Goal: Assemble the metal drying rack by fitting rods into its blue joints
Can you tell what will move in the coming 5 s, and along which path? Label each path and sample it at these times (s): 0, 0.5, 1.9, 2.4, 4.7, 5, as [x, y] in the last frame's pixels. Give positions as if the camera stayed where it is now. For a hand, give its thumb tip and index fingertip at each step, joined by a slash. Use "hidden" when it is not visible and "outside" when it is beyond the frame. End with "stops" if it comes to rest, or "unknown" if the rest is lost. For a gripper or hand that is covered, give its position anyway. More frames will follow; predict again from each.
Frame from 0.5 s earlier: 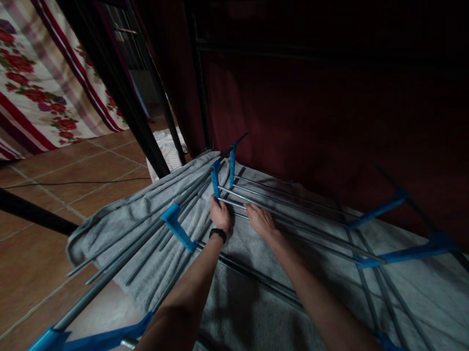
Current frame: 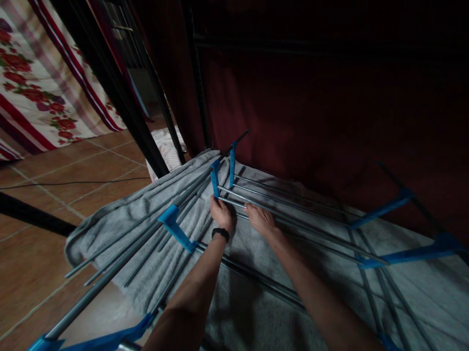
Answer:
left hand: [218, 201]/[217, 194] [219, 201]/[216, 194] [221, 202]/[220, 195] [221, 201]/[219, 196] [223, 214]/[224, 208] [221, 212]/[224, 208]

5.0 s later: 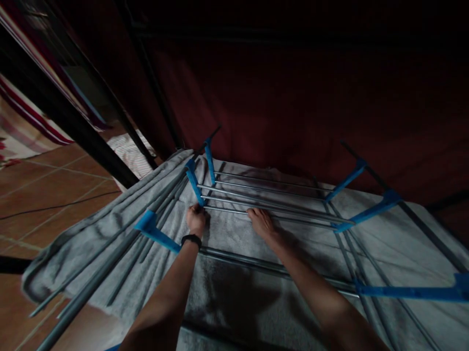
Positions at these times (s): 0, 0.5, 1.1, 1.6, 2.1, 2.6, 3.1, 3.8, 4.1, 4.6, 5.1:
left hand: [203, 211]/[205, 207] [203, 210]/[203, 206] [202, 211]/[204, 206] [203, 211]/[203, 207] [200, 210]/[198, 202] [293, 227]/[298, 223] [308, 224]/[311, 221] [305, 224]/[308, 222] stops
right hand: [251, 217]/[247, 216] [252, 217]/[245, 214] [250, 215]/[246, 217] [248, 215]/[245, 218] [254, 219]/[248, 212] [342, 236]/[341, 226] [340, 230]/[332, 224] [336, 231]/[327, 226] stops

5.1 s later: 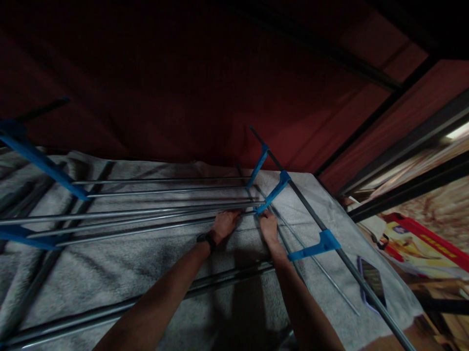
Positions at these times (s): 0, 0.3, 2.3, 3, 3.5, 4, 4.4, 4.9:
metal drying rack with blue joints: [185, 208] [184, 208] [182, 206] [179, 209] [176, 208] [178, 208] [163, 219] [170, 217]
silver metal rod: [185, 222] [184, 222] [180, 223] [179, 225] [174, 226] [174, 228] [167, 234] [170, 230]
left hand: [238, 218]/[241, 216] [237, 218]/[241, 215] [241, 210]/[248, 207] [240, 211]/[248, 207] [245, 212]/[251, 210] [212, 220]/[218, 211] [76, 265]/[86, 247] [35, 243]/[26, 234]
right hand: [263, 217]/[256, 213] [262, 219]/[255, 215] [258, 209]/[255, 206] [257, 209]/[254, 205] [257, 211]/[256, 209] [250, 226]/[257, 212] [178, 241]/[163, 231] [91, 236]/[84, 230]

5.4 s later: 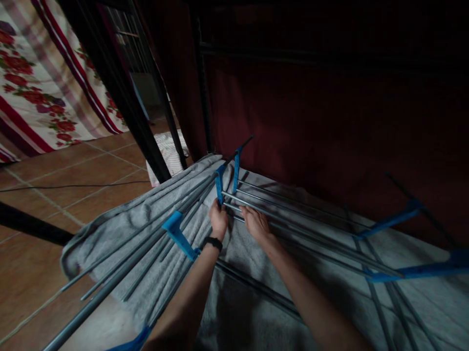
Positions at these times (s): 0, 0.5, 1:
metal drying rack with blue joints: [287, 226] [296, 230] [298, 230]
right hand: [244, 213]/[240, 209] [250, 217]/[246, 213] [251, 217]/[247, 216]

